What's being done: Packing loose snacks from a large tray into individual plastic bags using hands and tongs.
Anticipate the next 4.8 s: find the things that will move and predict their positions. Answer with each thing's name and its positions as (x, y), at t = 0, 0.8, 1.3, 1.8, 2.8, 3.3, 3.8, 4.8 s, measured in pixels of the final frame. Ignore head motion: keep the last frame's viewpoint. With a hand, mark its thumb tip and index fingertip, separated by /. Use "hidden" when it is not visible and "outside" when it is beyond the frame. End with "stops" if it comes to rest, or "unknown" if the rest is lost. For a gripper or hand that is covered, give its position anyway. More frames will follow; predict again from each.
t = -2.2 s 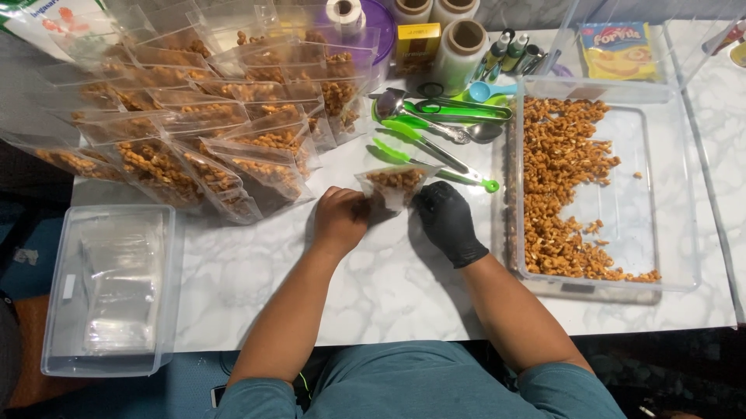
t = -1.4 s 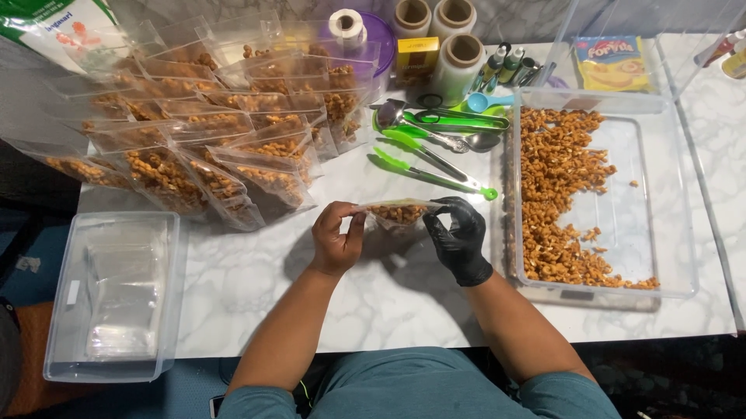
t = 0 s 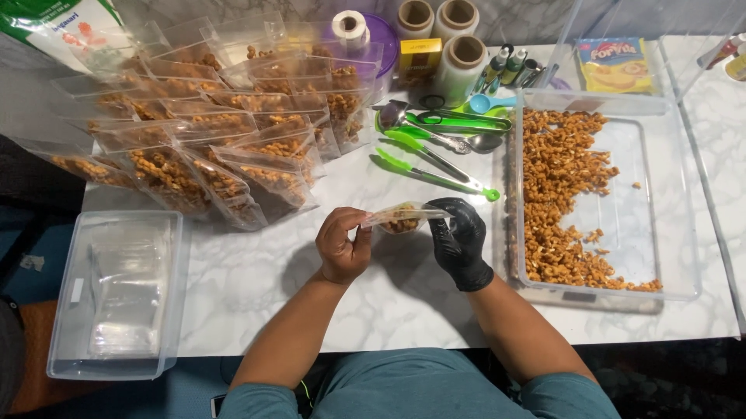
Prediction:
clear plastic bag full of snacks: (401, 220) (400, 211) (395, 201) (394, 200) (376, 176) (351, 152) (346, 145) (338, 144)
left hand: (366, 222)/(367, 221) (377, 214)/(373, 217) (367, 213)/(360, 221) (364, 210)/(364, 215) (367, 207)/(348, 199) (376, 211)/(349, 188) (368, 213)/(354, 191) (358, 218)/(355, 195)
right hand: (428, 209)/(434, 210) (418, 214)/(430, 216) (419, 209)/(425, 209) (419, 210)/(426, 209) (399, 202)/(403, 206) (378, 177)/(384, 177) (374, 168)/(378, 163) (408, 245)/(408, 227)

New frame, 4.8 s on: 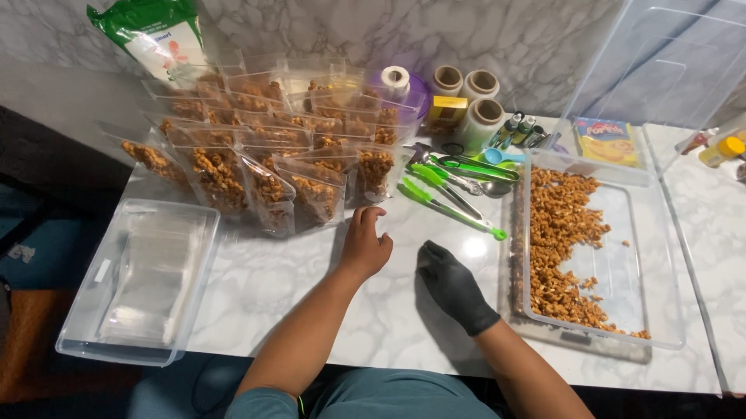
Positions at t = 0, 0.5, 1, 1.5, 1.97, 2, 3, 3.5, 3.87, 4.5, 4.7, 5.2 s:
clear plastic zip bag: hidden hidden hidden (161, 255) (203, 214) (222, 219) (409, 248) (404, 252) (403, 250) (409, 252) (401, 250) (415, 252)
left hand: (382, 237)/(382, 216) (390, 250)/(387, 227) (186, 256)/(129, 246) (199, 269)/(105, 251) (240, 277)/(127, 216) (257, 279)/(152, 214) (449, 263)/(428, 266) (444, 267)/(433, 275) (445, 275)/(432, 281) (432, 274)/(421, 285) (440, 267)/(430, 282) (447, 270)/(430, 279)
right hand: (423, 269)/(424, 253) (438, 289)/(439, 279) (438, 293)/(434, 274) (440, 293)/(432, 275) (442, 291)/(435, 275) (445, 289)/(436, 273) (440, 278)/(437, 266) (431, 277)/(434, 257) (431, 274)/(433, 254) (457, 266)/(461, 255) (449, 269)/(448, 273) (450, 282)/(435, 259)

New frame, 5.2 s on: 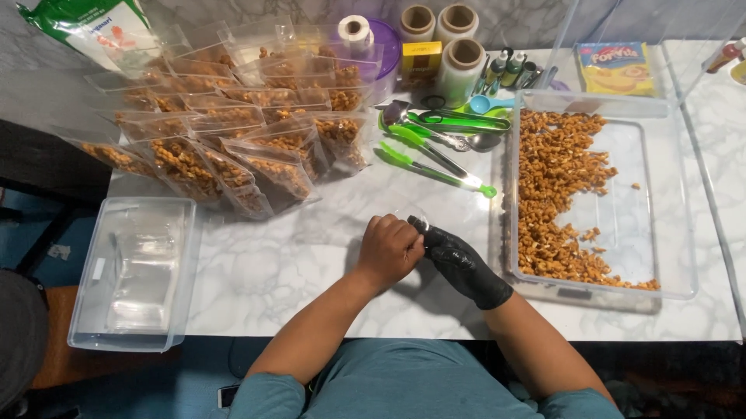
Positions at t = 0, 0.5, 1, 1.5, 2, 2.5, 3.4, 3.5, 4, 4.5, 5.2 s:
clear plastic zip bag: (390, 221) (399, 206) (400, 208) (389, 234) (380, 229) (368, 202) (412, 211) (413, 212) (409, 200) stops
green-tipped metal tongs: (431, 163) (431, 163) (431, 163) (431, 163) (431, 163) (457, 219) (429, 230) (425, 230) (420, 223) (413, 218) (419, 220)
left hand: (423, 237)/(408, 247) (443, 258)/(421, 260) (440, 268)/(422, 256) (401, 267)/(397, 195) (367, 249)/(414, 204) (375, 223)/(404, 179) (416, 212)/(439, 176) (413, 212)/(442, 187) (404, 199)/(437, 186) (404, 204)/(434, 188) (407, 198)/(429, 192)
right hand: (430, 249)/(413, 226) (430, 246)/(418, 215) (437, 247)/(424, 193) (438, 235)/(402, 235) (437, 196)/(448, 159) (452, 259)/(468, 240) (435, 282)/(448, 254) (432, 281)/(447, 254) (440, 294)/(444, 275) (447, 279)/(431, 281) (440, 277)/(450, 285)

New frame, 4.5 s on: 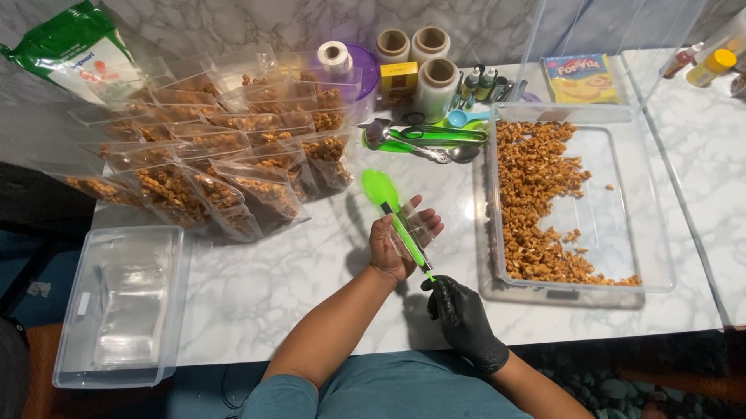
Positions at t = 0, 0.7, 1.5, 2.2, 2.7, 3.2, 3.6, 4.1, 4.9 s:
clear plastic zip bag: (394, 212) (394, 213) (399, 213) (392, 209) (395, 229) (398, 230) (397, 227) (395, 228) (389, 231)
green-tipped metal tongs: (401, 229) (407, 231) (410, 232) (482, 304) (441, 231) (404, 174) stops
left hand: (391, 216)/(420, 199) (393, 211)/(415, 204) (406, 224)/(423, 205) (403, 220)/(405, 199) (378, 232)/(423, 218) (371, 231)/(419, 220) (373, 227)/(420, 218) (374, 229)/(421, 220) (369, 233)/(418, 220)
right hand: (438, 288)/(423, 290) (431, 286)/(441, 293) (433, 291)/(419, 298) (517, 360)/(521, 371) (475, 277)/(489, 279) (459, 190)/(469, 179) (544, 142)/(561, 140) (555, 162)/(561, 155) (499, 225)/(507, 191)

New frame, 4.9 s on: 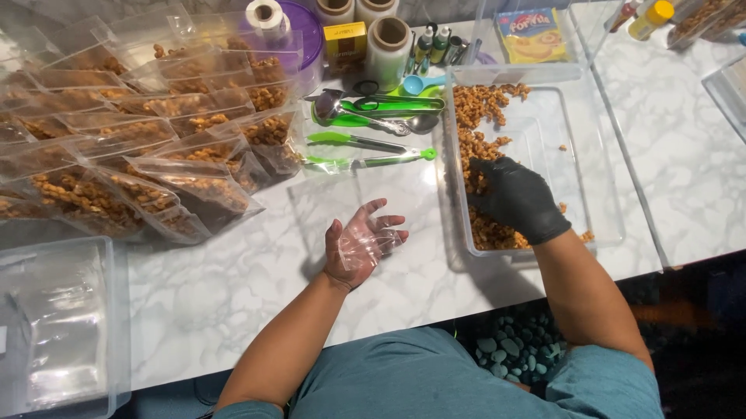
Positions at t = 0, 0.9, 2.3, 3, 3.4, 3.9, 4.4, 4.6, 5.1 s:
clear plastic zip bag: (354, 216) (337, 229) (329, 221) (335, 213) (337, 212) (337, 212) (337, 215) (334, 214) (332, 219)
golden-brown snack cluster: hidden (504, 189) (305, 204) (310, 194) (312, 193) (312, 191) (312, 193) (309, 194) (304, 204)
left hand: (333, 223)/(383, 201) (318, 253)/(360, 201) (293, 231)/(356, 196) (315, 221)/(362, 193) (318, 220)/(365, 193) (318, 220)/(366, 192) (318, 224)/(366, 193) (317, 223)/(361, 192) (307, 233)/(359, 195)
right hand: (466, 198)/(471, 161) (479, 188)/(492, 170) (361, 266)/(352, 255) (482, 201)/(485, 178) (481, 195)/(494, 174) (469, 183)/(472, 167) (480, 186)/(479, 170) (491, 180)/(492, 172) (419, 249)/(422, 254)

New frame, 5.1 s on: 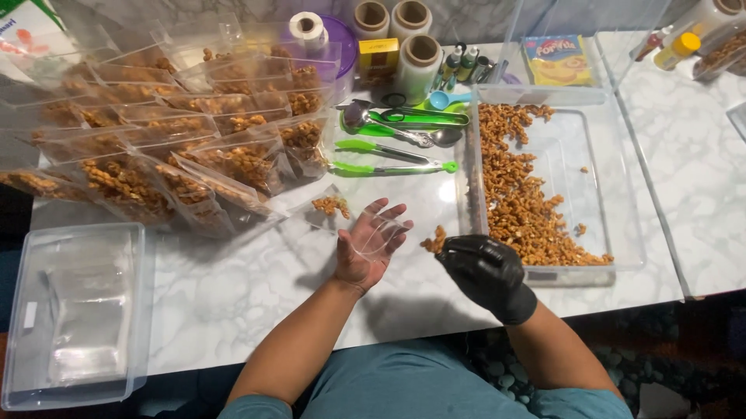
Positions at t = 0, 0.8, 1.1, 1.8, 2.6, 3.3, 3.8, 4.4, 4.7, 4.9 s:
clear plastic zip bag: (356, 222) (362, 224) (364, 224) (369, 225) (378, 232) (376, 230) (375, 228) (369, 225) stops
golden-brown snack cluster: (330, 206) (339, 205) (340, 204) (346, 202) hidden hidden hidden hidden hidden hidden
golden-brown snack cluster: (435, 241) (392, 248) (356, 215) (361, 215) hidden hidden hidden hidden hidden hidden
left hand: (332, 233)/(383, 201) (328, 232)/(388, 204) (333, 235)/(392, 207) (340, 240)/(400, 210) (360, 252)/(413, 211) (354, 241)/(413, 207) (352, 239)/(412, 206) (344, 235)/(406, 201) stops
right hand: (441, 256)/(445, 261) (399, 262)/(402, 263) (400, 264)/(381, 252) (389, 271)/(380, 250) (404, 256)/(398, 256) (507, 225)/(521, 213) (495, 220)/(501, 199) (495, 223)/(506, 184) (490, 215)/(498, 195) (488, 219)/(494, 191)

